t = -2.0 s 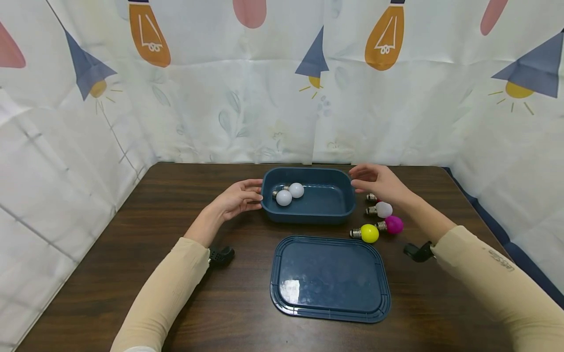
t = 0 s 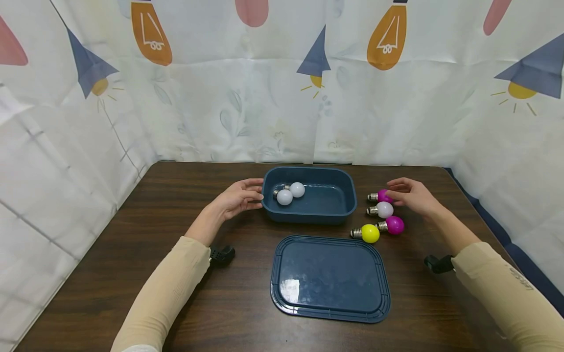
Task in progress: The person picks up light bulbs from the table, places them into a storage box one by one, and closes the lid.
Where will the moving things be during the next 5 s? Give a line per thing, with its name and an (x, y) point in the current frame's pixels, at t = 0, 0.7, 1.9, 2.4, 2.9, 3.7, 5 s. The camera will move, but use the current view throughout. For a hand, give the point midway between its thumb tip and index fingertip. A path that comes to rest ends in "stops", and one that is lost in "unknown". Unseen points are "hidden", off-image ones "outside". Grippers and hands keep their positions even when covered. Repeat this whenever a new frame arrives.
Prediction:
magenta light bulb: (382, 197) (382, 196) (383, 190) (384, 187) (383, 184) (371, 182) (345, 181)
right hand: (381, 189) (376, 191) (379, 186) (380, 183) (378, 180) (366, 178) (339, 177)

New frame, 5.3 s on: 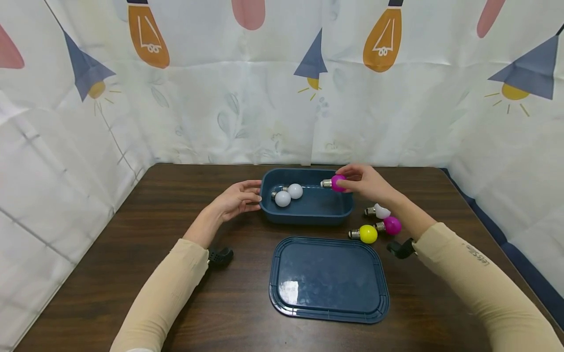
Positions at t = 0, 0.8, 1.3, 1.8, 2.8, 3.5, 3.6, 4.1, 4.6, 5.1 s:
magenta light bulb: (336, 183) (322, 187) (315, 191) (309, 195) (301, 200) (297, 203) (296, 203) (292, 205) (288, 208) (288, 209)
right hand: (329, 179) (315, 183) (307, 187) (301, 192) (293, 197) (288, 200) (287, 201) (283, 202) stops

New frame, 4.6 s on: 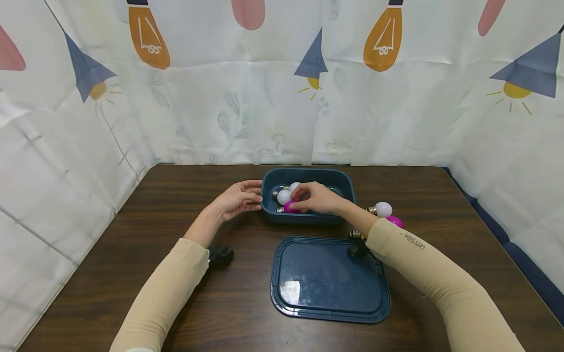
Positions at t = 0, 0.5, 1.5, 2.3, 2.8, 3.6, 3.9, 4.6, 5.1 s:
right hand: (282, 204) (284, 203) (301, 196) (322, 191) (332, 191) (349, 192) (356, 195) (373, 198) (387, 203)

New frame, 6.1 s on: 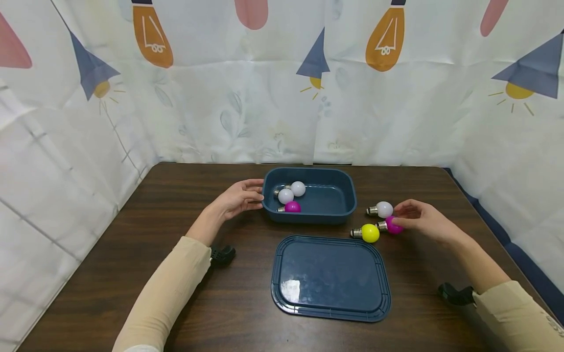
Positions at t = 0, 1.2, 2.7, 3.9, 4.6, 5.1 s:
magenta light bulb: (391, 226) (391, 224) (390, 204) (374, 193) (360, 191) (352, 191)
right hand: (388, 217) (386, 220) (387, 201) (370, 190) (355, 188) (346, 187)

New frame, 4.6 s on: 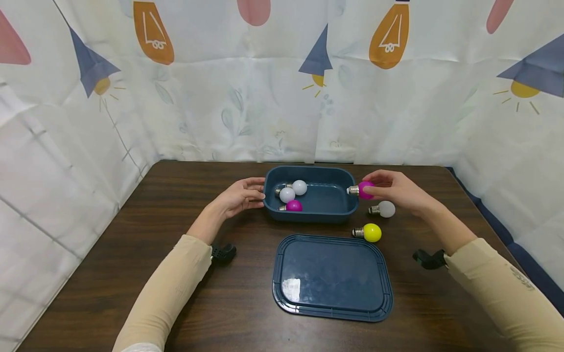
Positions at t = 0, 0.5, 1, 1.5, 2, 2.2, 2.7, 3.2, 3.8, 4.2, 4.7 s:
magenta light bulb: (362, 191) (355, 190) (346, 187) (337, 186) (327, 187) (325, 188) (318, 191) (311, 195) (307, 197) stops
right hand: (357, 187) (349, 186) (341, 185) (330, 183) (320, 183) (317, 184) (310, 188) (302, 193) (298, 195) stops

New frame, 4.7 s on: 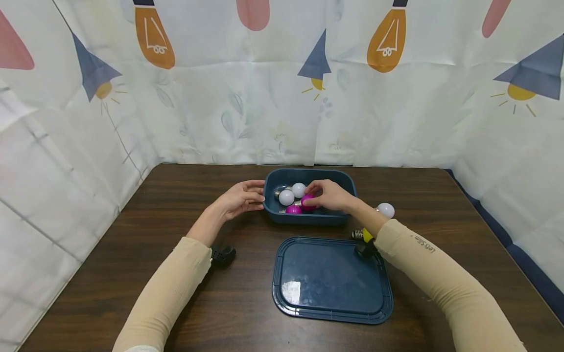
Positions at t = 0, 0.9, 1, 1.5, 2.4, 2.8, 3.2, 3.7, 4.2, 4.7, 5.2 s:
right hand: (296, 199) (307, 194) (310, 193) (326, 190) (348, 193) (357, 201) (364, 212) (366, 222) (363, 227) (362, 231) (362, 232)

